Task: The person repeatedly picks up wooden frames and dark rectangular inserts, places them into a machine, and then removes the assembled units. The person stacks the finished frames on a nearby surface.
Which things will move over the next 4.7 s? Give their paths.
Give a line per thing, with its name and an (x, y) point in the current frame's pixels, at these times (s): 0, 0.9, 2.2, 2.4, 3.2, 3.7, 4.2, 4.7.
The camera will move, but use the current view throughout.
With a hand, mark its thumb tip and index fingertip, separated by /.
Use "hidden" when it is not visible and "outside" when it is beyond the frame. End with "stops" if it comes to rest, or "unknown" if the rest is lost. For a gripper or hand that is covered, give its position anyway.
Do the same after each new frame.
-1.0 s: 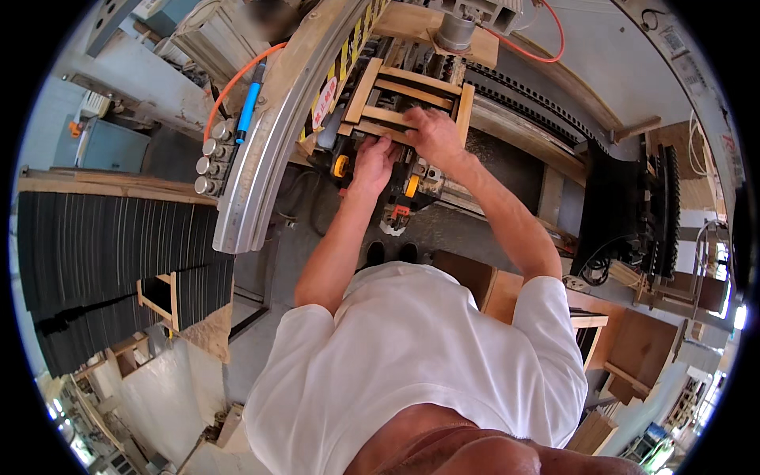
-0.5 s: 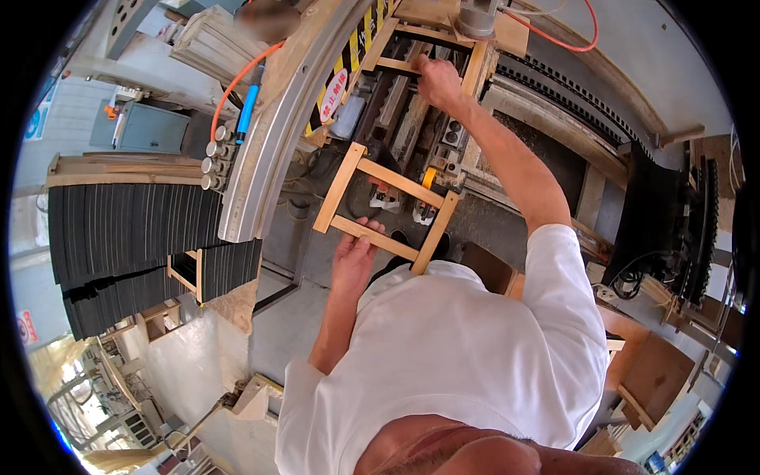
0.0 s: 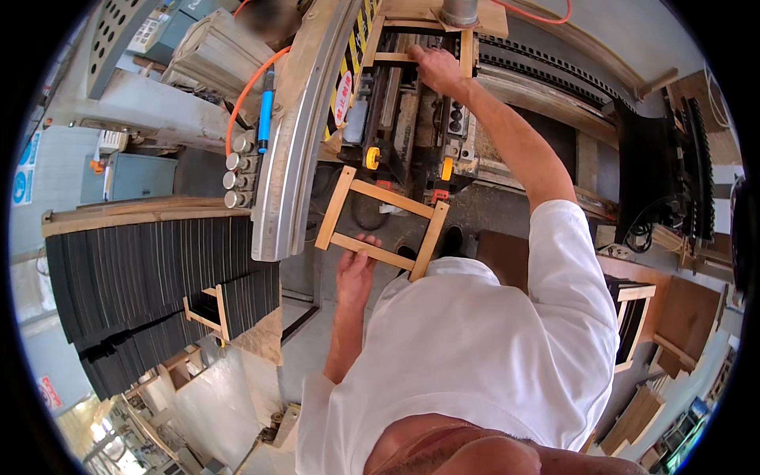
rectangular wooden frame: (382, 223) (365, 242) (333, 271) (285, 310) (208, 297) (202, 309) stops
left hand: (364, 252)/(363, 236) (357, 258)/(357, 251) (326, 289)/(323, 277) (277, 331)/(275, 321) (204, 313)/(207, 315) (234, 297)/(212, 291) (267, 280)/(251, 273) (408, 146)/(403, 137)
right hand: (422, 66)/(414, 53) (421, 67)/(414, 53) (417, 63)/(409, 51) (428, 57)/(423, 43) (380, 239)/(379, 235) (404, 266)/(404, 261) (553, 296)/(562, 287) (607, 339)/(614, 334)

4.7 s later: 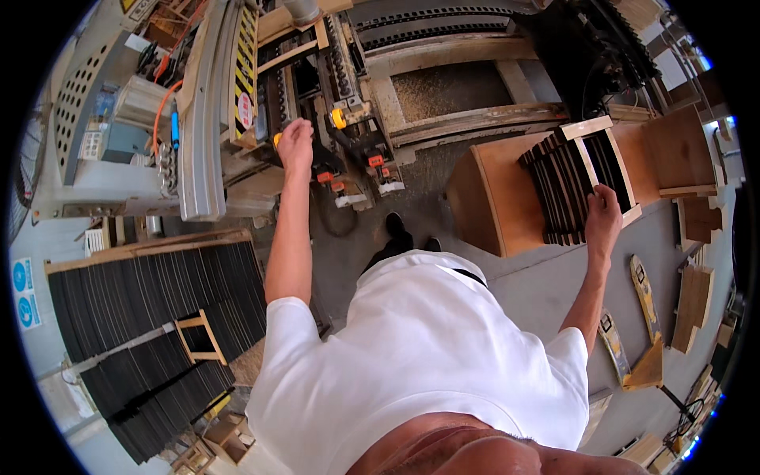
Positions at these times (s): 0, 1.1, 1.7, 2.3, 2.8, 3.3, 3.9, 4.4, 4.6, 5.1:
rectangular wooden frame: (286, 45) (295, 78) (295, 123) (282, 188) (292, 213) (312, 208) (300, 221) (233, 325) (213, 367) (198, 343)
rectangular wooden frame: (601, 170) (302, 70) (289, 56) (286, 49) (286, 47) (283, 47) (285, 43) (277, 46) (263, 60) (256, 73)
left hand: (306, 122)/(304, 120) (308, 105)/(307, 98) (307, 156)/(305, 147) (295, 226)/(294, 215) (300, 237)/(300, 231) (320, 231)/(321, 226) (316, 240)/(315, 235) (255, 349)/(252, 340) (230, 387)/(227, 381) (207, 354)/(210, 355)
right hand: (594, 196)/(598, 188) (323, 89)/(318, 85) (309, 70)/(301, 68) (302, 61)/(296, 57) (303, 62)/(298, 55) (301, 62)/(294, 56) (303, 58)/(296, 54) (304, 52)/(298, 47) (280, 58)/(281, 52) (306, 165)/(307, 160)

